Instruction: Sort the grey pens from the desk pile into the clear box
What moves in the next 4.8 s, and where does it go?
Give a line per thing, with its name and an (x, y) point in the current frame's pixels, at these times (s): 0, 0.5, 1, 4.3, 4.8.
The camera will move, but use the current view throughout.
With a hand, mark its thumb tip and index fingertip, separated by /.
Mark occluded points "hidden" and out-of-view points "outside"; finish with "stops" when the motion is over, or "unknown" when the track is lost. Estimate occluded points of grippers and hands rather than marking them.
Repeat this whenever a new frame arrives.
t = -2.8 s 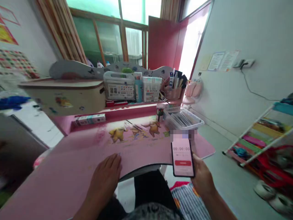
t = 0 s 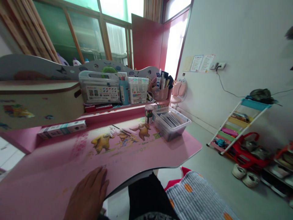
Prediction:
clear plastic box: (171, 125) (171, 125) (171, 123) (119, 132) (131, 122)
pile of grey pens: (170, 121) (170, 121) (170, 120) (109, 154) (117, 149)
left hand: (101, 186)/(106, 178) (97, 191)/(107, 179) (112, 184)/(114, 169) unknown

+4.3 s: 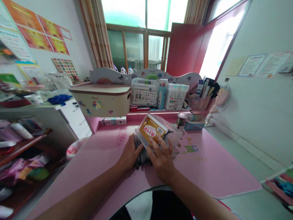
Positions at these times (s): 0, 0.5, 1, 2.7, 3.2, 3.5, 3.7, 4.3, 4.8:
clear plastic box: (157, 136) (169, 128) (173, 121) hidden (89, 153) (94, 145) stops
pile of grey pens: (146, 154) (148, 149) (151, 147) (142, 151) (144, 151) (142, 152) (143, 153) (147, 150) (147, 148)
right hand: (150, 154)/(146, 148) (167, 144)/(161, 142) (178, 137)/(169, 133) (148, 151)/(145, 137) (155, 160)/(143, 145) (155, 159)/(140, 147) (155, 160)/(149, 138) (160, 159)/(153, 140) (155, 154)/(157, 138)

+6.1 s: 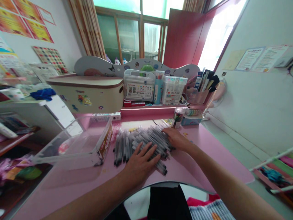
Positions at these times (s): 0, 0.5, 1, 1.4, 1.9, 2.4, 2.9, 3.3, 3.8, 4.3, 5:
grey pen: hidden hidden hidden hidden (142, 140) (145, 133) (144, 134) (144, 134) (140, 133) (135, 151) (141, 137)
left hand: (155, 166)/(160, 157) (156, 167)/(157, 165) (153, 158)/(153, 158) (145, 153)/(147, 154) (144, 142)/(145, 141) (151, 136)/(149, 134) (150, 136)/(150, 136) (150, 136)/(148, 136) (147, 135)/(145, 134) (146, 139)/(146, 135) (144, 135)/(147, 135)
right hand: (169, 137)/(161, 133) (161, 144)/(160, 145) (153, 142)/(152, 143) (151, 147)/(149, 145) (155, 142)/(149, 136) (151, 145)/(144, 141) (151, 143)/(148, 148) (151, 143)/(147, 147) (149, 142)/(143, 143) (158, 131)/(154, 136) (156, 132)/(160, 142)

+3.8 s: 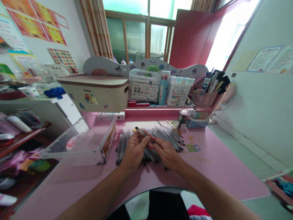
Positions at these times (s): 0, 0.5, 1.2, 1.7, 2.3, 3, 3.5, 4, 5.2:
grey pen: (144, 134) (138, 153) (145, 138) (145, 138) (144, 137) (145, 137) (145, 138) (136, 133) (143, 153)
left hand: (151, 136)/(149, 135) (149, 140)/(149, 136) (148, 136)/(150, 137) (145, 134)/(147, 136) (145, 135)/(147, 136) (144, 134)/(146, 136) (144, 135)/(147, 137) (130, 130)/(134, 129) (144, 140)/(147, 138)
right hand: (153, 144)/(146, 144) (162, 133)/(158, 137) (160, 133)/(163, 144) (159, 137)/(160, 147) (157, 140)/(157, 140) (159, 137)/(159, 145) (161, 142)/(160, 138) unknown

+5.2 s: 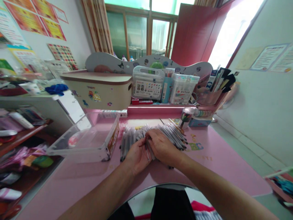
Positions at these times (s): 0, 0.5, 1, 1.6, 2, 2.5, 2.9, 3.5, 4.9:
grey pen: hidden hidden hidden hidden (157, 129) (151, 148) (148, 137) (149, 139) (146, 149)
right hand: (151, 140)/(145, 140) (173, 128)/(169, 127) (167, 141)/(167, 142) (166, 146)/(167, 148) (165, 140)/(165, 141) (165, 142)/(160, 133) (164, 142)/(159, 142) (159, 144)/(158, 148) (165, 137)/(160, 134)

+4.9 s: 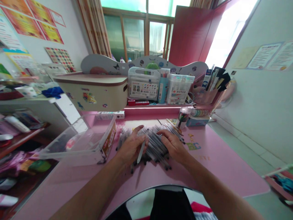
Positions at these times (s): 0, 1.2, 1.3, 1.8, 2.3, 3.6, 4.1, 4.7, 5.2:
grey pen: (141, 150) (148, 137) (147, 137) (147, 137) (148, 136) (146, 141) (146, 151) (147, 151) (93, 109)
left hand: (148, 136)/(145, 128) (147, 136)/(149, 135) (147, 135)/(149, 135) (147, 135)/(149, 135) (146, 134)/(148, 134) (145, 134)/(146, 136) (146, 139)/(153, 136) (146, 139)/(152, 138) (105, 117)/(108, 114)
right hand: (161, 137)/(156, 134) (162, 137)/(163, 143) (162, 138)/(162, 139) (162, 137)/(161, 139) (162, 136)/(162, 143) (157, 142)/(157, 143) (176, 122)/(163, 130) (183, 121)/(162, 125) (167, 132)/(164, 129)

